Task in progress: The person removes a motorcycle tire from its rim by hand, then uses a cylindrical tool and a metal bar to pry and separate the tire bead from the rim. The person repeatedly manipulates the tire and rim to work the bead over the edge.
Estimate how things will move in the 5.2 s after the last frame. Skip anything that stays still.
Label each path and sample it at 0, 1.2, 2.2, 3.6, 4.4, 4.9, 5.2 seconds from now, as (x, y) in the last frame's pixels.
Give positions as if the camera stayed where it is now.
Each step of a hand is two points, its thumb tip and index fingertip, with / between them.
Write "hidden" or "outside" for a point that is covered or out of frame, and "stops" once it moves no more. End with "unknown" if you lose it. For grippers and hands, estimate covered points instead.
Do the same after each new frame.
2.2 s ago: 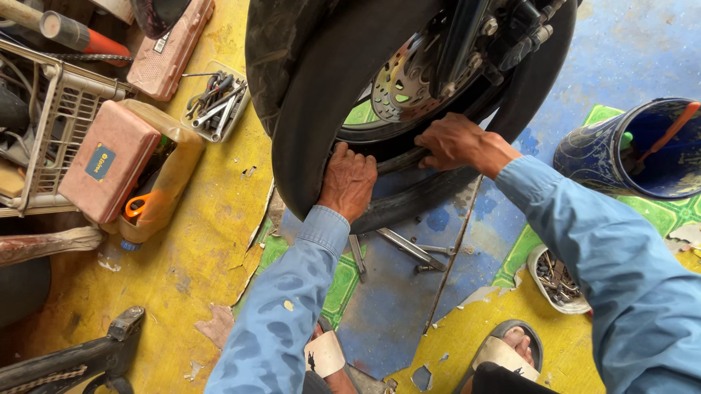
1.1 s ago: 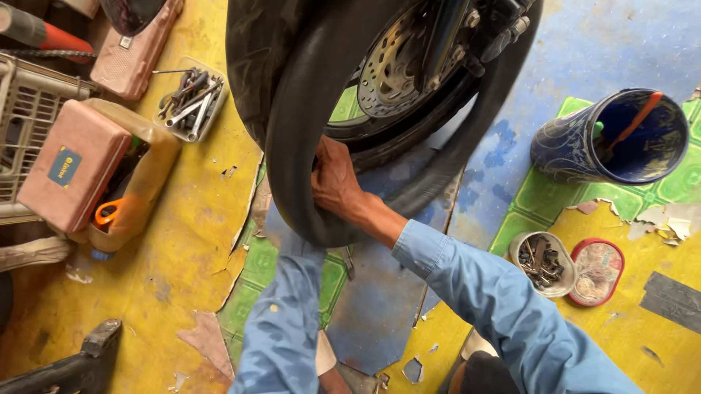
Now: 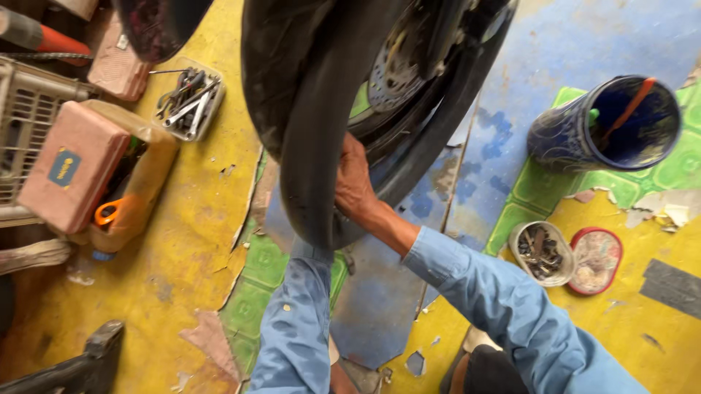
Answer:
left hand: (294, 166)/(313, 149) (190, 212)/(223, 185) (247, 153)/(278, 134) (207, 192)/(243, 172) (276, 139)/(308, 136) (260, 191)/(259, 179) (378, 168)/(371, 142)
right hand: (307, 154)/(308, 144) (344, 179)/(346, 157) (375, 170)/(382, 147) (356, 184)/(363, 162) (342, 177)/(337, 143) (387, 170)/(392, 151) (388, 168)/(392, 159)

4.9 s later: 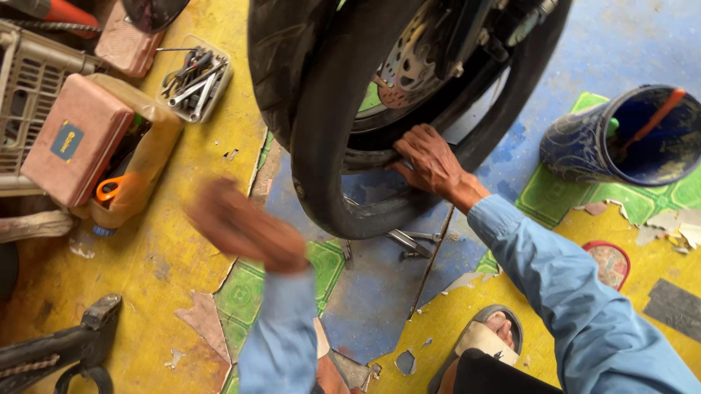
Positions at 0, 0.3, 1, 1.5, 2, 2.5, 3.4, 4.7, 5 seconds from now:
motorcycle front wheel with tire: (383, 71) (384, 71) (385, 74) (390, 73) (388, 74) (387, 74) (410, 66) (455, 26) (467, 18)
left hand: (257, 181)/(258, 169) (382, 165)/(377, 137) (361, 166)/(363, 164) (378, 171)/(376, 156) (368, 172)/(366, 171) (365, 170)/(364, 172) (386, 158)/(387, 155) (410, 138)/(409, 139) (414, 139)/(415, 138)
right hand: (393, 167)/(398, 147) (393, 165)/(398, 156) (425, 158)/(430, 137) (433, 153)/(436, 142) (386, 182)/(373, 161) (414, 165)/(399, 148) (425, 159)/(410, 131) (454, 139)/(454, 129) (450, 139)/(446, 131)

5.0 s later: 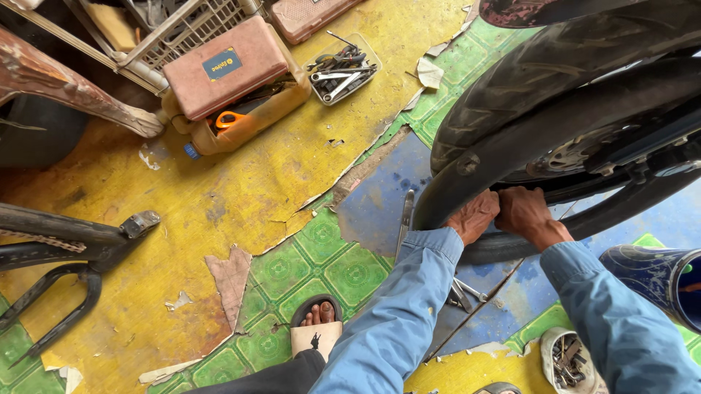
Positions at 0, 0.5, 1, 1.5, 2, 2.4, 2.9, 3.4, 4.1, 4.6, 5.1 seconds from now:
black rubber inner tube: (493, 148) (493, 148) (493, 148) (493, 148) (493, 148) (493, 148) (493, 148) (493, 148) (541, 205) (559, 220) (553, 220)
motorcycle front wheel with tire: (570, 131) (569, 134) (565, 132) (557, 135) (542, 138) (528, 139) (518, 130) (531, 132) (540, 118) stops
left hand: (481, 205)/(480, 204) (481, 207)/(481, 204) (477, 206)/(477, 202) (475, 207)/(475, 202) (469, 207)/(470, 204) (464, 209)/(468, 207) (457, 206)/(458, 203) (478, 218)/(487, 202) (500, 209)/(490, 196) (509, 212)/(510, 213) (498, 209)/(505, 207)
right hand: (503, 219)/(502, 210) (503, 214)/(506, 209) (504, 217)/(504, 214) (500, 216)/(497, 211) (519, 212)/(527, 197) (482, 216)/(490, 212) (473, 219)/(475, 206) (500, 200)/(502, 190) (526, 205)/(507, 224) (543, 215)/(521, 213) (541, 217)/(520, 214)

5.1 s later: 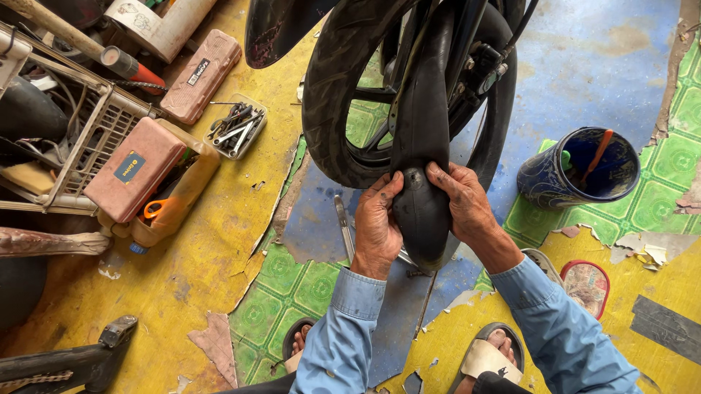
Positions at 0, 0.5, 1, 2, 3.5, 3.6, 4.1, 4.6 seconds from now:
black rubber inner tube: (422, 164) (414, 168) (410, 169) (373, 162) (338, 189) (374, 174) (401, 164) (405, 169)
left hand: (395, 175)/(403, 171) (394, 182)/(401, 180) (399, 182)/(401, 182) (350, 152)/(357, 148) (322, 162)/(323, 156) (360, 170)/(354, 170) (380, 170)/(382, 174) (404, 195)/(404, 186)
right hand: (433, 165)/(419, 171) (425, 175)/(414, 172) (409, 190)/(408, 179) (480, 129)/(497, 116) (445, 162)/(449, 166) (441, 179)/(445, 175) (410, 172)/(404, 169) (421, 159)/(411, 167)

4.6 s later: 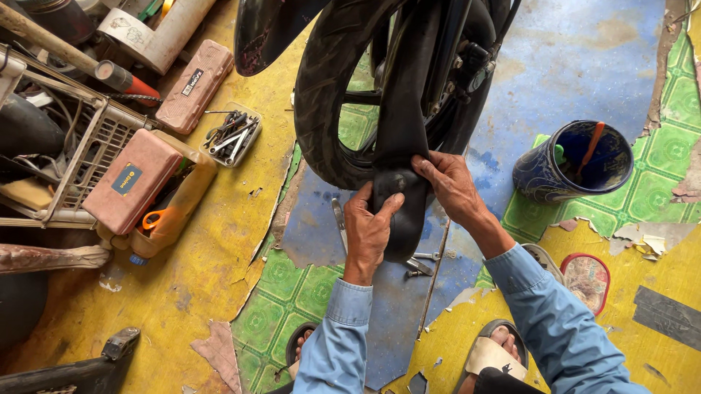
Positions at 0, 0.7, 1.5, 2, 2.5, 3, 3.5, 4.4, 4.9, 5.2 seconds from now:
black rubber inner tube: (400, 170) (397, 174) (387, 172) (375, 159) (380, 153) (401, 162) (408, 161) (439, 144) (453, 135) (448, 141)
left hand: (401, 196)/(400, 186) (395, 202)/(395, 196) (381, 197)/(382, 186) (372, 185)/(373, 178) (367, 163)/(376, 178) (372, 174)/(386, 165) (378, 170)/(390, 160) (427, 151)/(443, 151) (439, 143)/(456, 147) (442, 149)/(450, 161)
right hand: (415, 159)/(407, 168) (406, 184)/(401, 186) (394, 189)/(405, 167) (387, 181)/(389, 172) (389, 182)/(394, 179) (425, 162)/(422, 178) (433, 156)/(420, 168) (466, 131)/(452, 146) (477, 136)/(462, 143) (476, 137)/(461, 145)

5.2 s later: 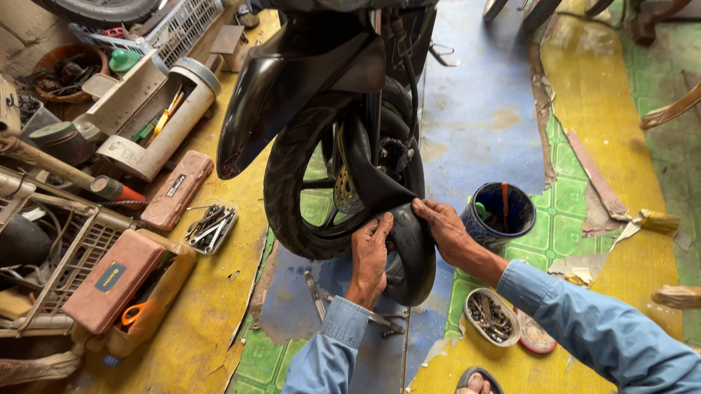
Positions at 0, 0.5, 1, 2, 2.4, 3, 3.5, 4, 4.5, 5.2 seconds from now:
black rubber inner tube: (394, 208) (389, 211) (389, 208) (399, 183) (400, 195) (405, 187) (406, 193) (399, 194) (405, 204) (406, 203)
blue patterned bucket: (498, 214) (498, 214) (498, 214) (498, 214) (498, 214) (495, 219) (574, 238) (569, 238) stops
left hand: (389, 215)/(398, 223) (381, 221)/(390, 224) (385, 215)/(395, 229) (381, 191)/(392, 185) (398, 199)/(401, 198) (395, 190)/(404, 191) (391, 192)/(401, 195) (400, 203)/(403, 203) (409, 214)/(413, 213) (405, 212)/(409, 221)
right hand: (417, 202)/(407, 210) (409, 206)/(397, 213) (393, 245)/(413, 192) (413, 216)/(417, 196) (415, 239)/(413, 222) (506, 245)/(506, 242) (503, 228)/(508, 226) (426, 200)/(423, 206) (424, 197)/(415, 208) (439, 206)/(427, 208)

